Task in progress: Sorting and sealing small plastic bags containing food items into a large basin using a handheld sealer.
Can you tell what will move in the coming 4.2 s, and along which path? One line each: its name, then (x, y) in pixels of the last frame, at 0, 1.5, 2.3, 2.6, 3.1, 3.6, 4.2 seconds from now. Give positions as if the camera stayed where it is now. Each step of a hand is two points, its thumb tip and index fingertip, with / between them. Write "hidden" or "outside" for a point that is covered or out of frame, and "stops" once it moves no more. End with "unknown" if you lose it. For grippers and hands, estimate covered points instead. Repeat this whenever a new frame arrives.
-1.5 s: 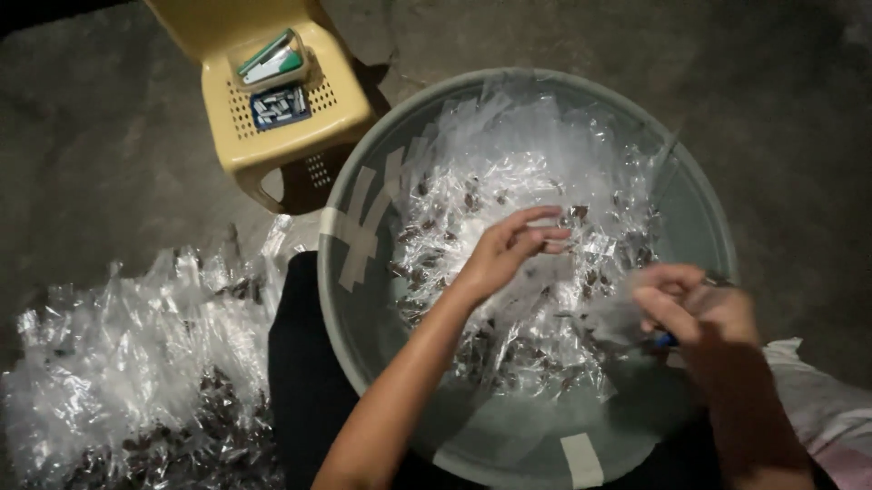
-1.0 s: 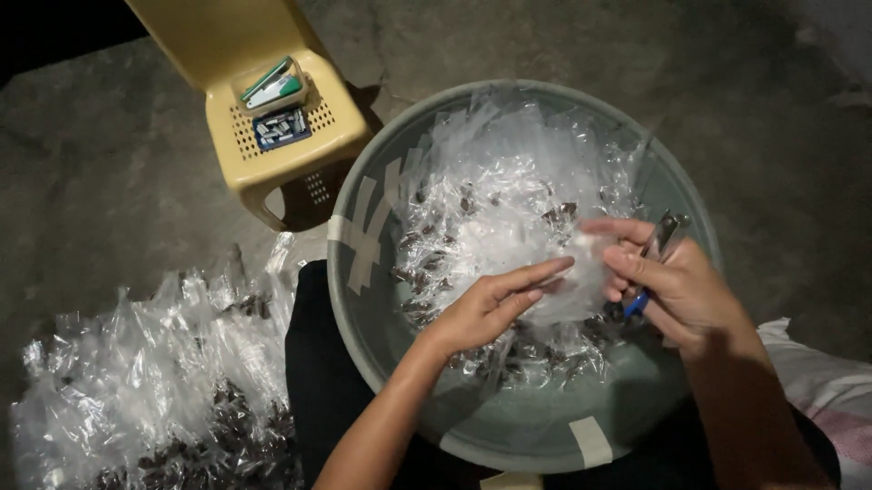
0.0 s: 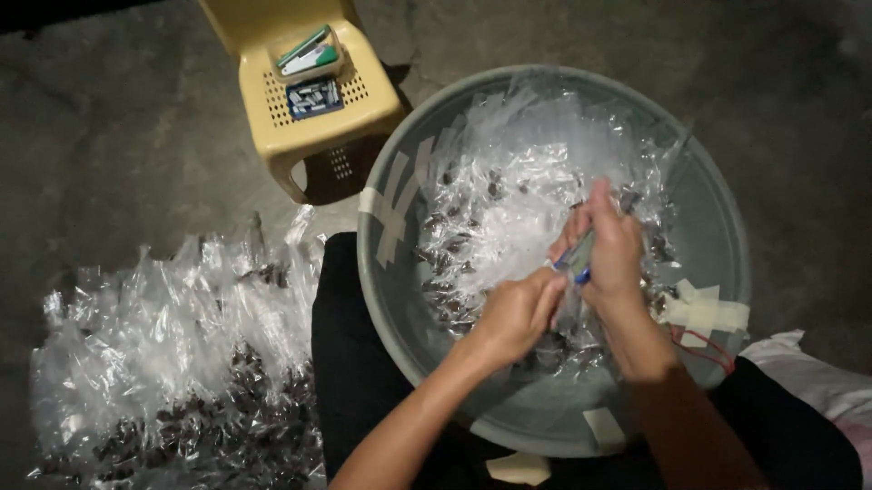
blue and silver stapler: (594, 241) (654, 265) (625, 234) (637, 229) (635, 235) (644, 229) (623, 238)
left hand: (564, 283)/(555, 303) (539, 239)/(537, 239) (546, 232)/(539, 221) (529, 220)/(530, 218) (532, 227)/(534, 229) (515, 232)/(526, 228) (524, 238)/(542, 229)
right hand: (608, 185)/(577, 233) (631, 243)/(627, 249) (583, 207)/(586, 205) (594, 207)/(593, 193) (588, 221)/(585, 203) (595, 209)/(596, 204) (572, 236)/(569, 212)

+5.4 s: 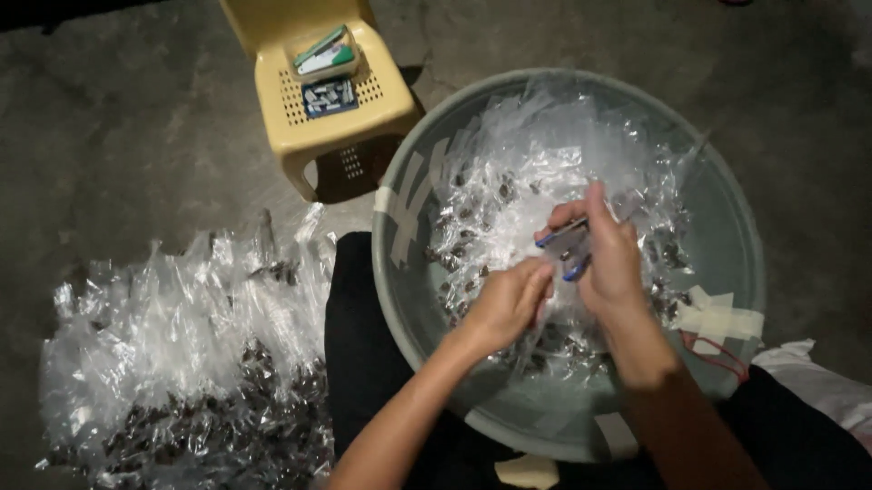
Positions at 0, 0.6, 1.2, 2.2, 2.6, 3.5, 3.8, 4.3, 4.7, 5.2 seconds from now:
blue and silver stapler: (575, 244) (669, 247) (612, 244) (679, 239) (668, 234) (849, 283) (837, 265) (702, 255) (698, 239) (669, 230)
bunch of small clear food bags: (549, 293) (154, 351) hidden hidden hidden hidden hidden hidden hidden hidden
bunch of small clear food bags: hidden hidden hidden (575, 275) (572, 273) (706, 265) (702, 243) (600, 270) (593, 266) (577, 275)
left hand: (548, 270)/(549, 293) (155, 348)/(160, 343) (390, 233)/(383, 219) (576, 201)/(568, 190) (576, 237)/(585, 208) (556, 270)/(560, 253) (564, 252)/(558, 250) (592, 211)/(596, 210) (585, 229)/(596, 226) (590, 253)/(604, 224)
right hand: (601, 183)/(561, 218) (647, 215)/(646, 228) (587, 237)/(594, 233) (626, 230)/(625, 198) (614, 223)/(620, 219) (785, 260)/(788, 260) (760, 252)/(768, 259) (653, 243)/(657, 204) (644, 233)/(647, 227) (606, 233)/(605, 230)

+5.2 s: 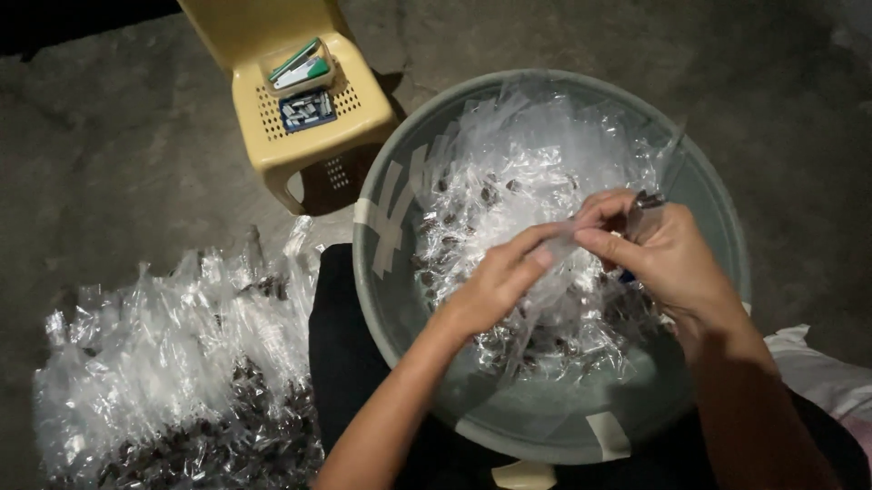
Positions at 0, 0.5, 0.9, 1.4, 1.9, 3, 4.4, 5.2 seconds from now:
blue and silver stapler: (639, 229) (570, 246) (584, 219) (661, 265) (613, 258) (645, 215) (661, 212) (629, 222)
bunch of small clear food bags: (552, 279) (525, 290) (537, 293) (140, 371) hidden hidden hidden hidden
bunch of small clear food bags: hidden hidden hidden hidden hidden (574, 272) (568, 269) (542, 268)
left hand: (560, 257)/(576, 226) (523, 249)/(530, 270) (542, 308)/(539, 321) (142, 381)/(124, 395) (481, 273)/(474, 261) (556, 299)/(556, 312) (565, 245)/(574, 228) (519, 216)/(537, 202)
right hand: (578, 236)/(577, 232) (555, 212)/(539, 203) (572, 169)/(565, 222) (634, 239)/(633, 251) (596, 244)/(596, 250) (599, 193)/(603, 201) (607, 196)/(609, 190) (573, 216)/(576, 207)

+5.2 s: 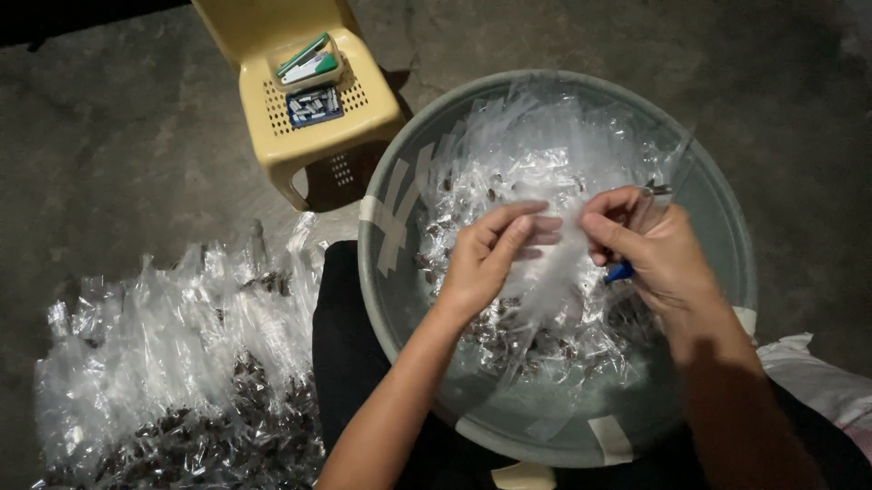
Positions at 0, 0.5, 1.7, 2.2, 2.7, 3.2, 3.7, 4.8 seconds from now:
blue and silver stapler: (640, 229) (646, 222) (582, 245) (607, 225) (604, 252) (609, 261) (651, 231) (652, 245)
bunch of small clear food bags: (552, 272) (560, 276) (531, 288) (531, 304) (145, 388) hidden hidden hidden
bunch of small clear food bags: hidden hidden hidden hidden hidden hidden (564, 257) (568, 277)
left hand: (531, 219)/(549, 205) (553, 256)/(565, 203) (522, 253)/(530, 276) (492, 343)/(491, 355) (164, 402)/(135, 412) (510, 249)/(506, 221) (545, 211)/(547, 198) (564, 237)/(581, 253)
right hand: (584, 221)/(587, 211) (589, 221)/(595, 216) (577, 208)/(545, 213) (614, 166)/(591, 224) (584, 244)/(588, 254) (580, 250)/(588, 250) (612, 213)/(613, 210) (603, 230)/(606, 220)

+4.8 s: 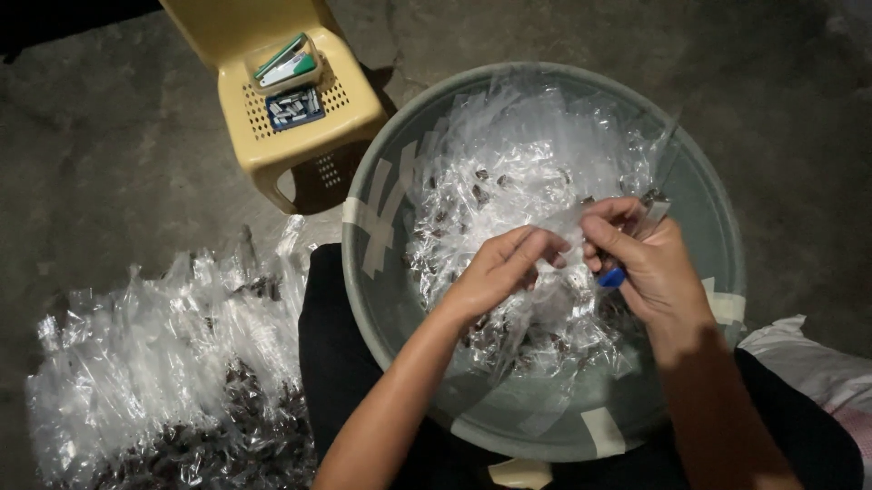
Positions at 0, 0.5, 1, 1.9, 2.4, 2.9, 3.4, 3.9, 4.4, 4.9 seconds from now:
blue and silver stapler: (635, 237) (647, 246) (845, 267) (688, 220) (706, 214) (627, 234) (634, 228) (638, 225) (625, 220) (627, 225)
bunch of small clear food bags: (552, 272) (563, 287) (717, 258) (587, 259) (566, 252) (543, 281) (547, 280) (539, 276) (541, 287) (548, 277)
left hand: (545, 232)/(564, 248) (561, 264)/(589, 278) (547, 278)/(552, 269) (560, 224)/(565, 206) (525, 217)/(543, 215) (546, 235)/(565, 227) (549, 251)/(555, 229) (533, 243)/(552, 224) (568, 263)/(587, 251) (558, 259)/(564, 293)
right hand: (585, 224)/(588, 213) (595, 249)/(584, 219) (789, 243)/(801, 247) (639, 215)/(635, 171) (642, 210)/(651, 206) (559, 249)/(551, 231) (568, 237)/(574, 233) (570, 239)/(565, 216) (561, 231)/(560, 227) (559, 222)/(576, 219)

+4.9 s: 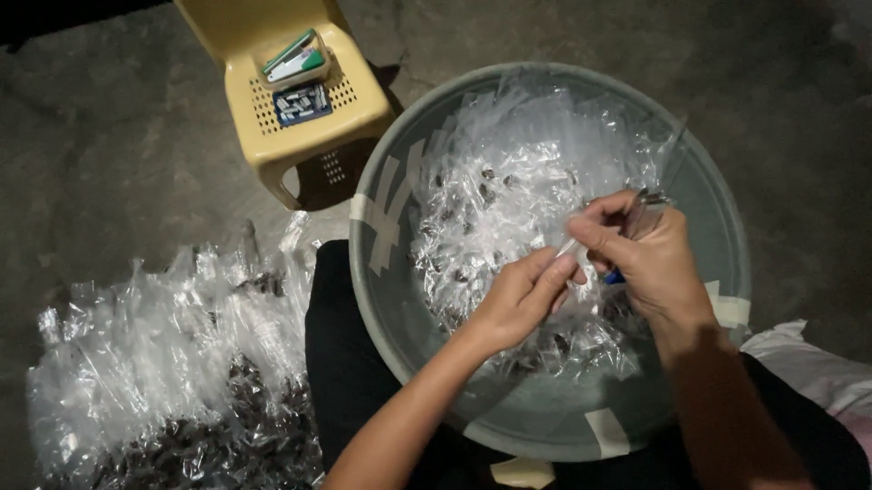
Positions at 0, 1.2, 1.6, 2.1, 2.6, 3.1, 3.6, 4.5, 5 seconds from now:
blue and silver stapler: (636, 229) (649, 215) (615, 270) (595, 248) (650, 236) (660, 210) (659, 211) (779, 260) (725, 252)
bunch of small clear food bags: (556, 279) (436, 335) (151, 386) hidden hidden hidden hidden hidden hidden
bunch of small clear food bags: hidden hidden hidden hidden hidden (576, 255) (579, 261) (648, 262) (631, 276)
left hand: (567, 261)/(572, 295) (408, 337)/(425, 351) (153, 402)/(130, 414) (387, 218)/(382, 200) (523, 211)/(522, 217) (559, 214)/(568, 193) (546, 239)/(562, 226) (513, 248)/(503, 228) (521, 199)/(530, 196)
right hand: (568, 224)/(585, 222) (660, 165)/(629, 206) (594, 261)/(595, 275) (576, 244)/(580, 243) (627, 209)/(629, 211) (610, 205)/(609, 167) (603, 212)/(604, 195) (719, 252)/(723, 253) (667, 262)/(660, 263)

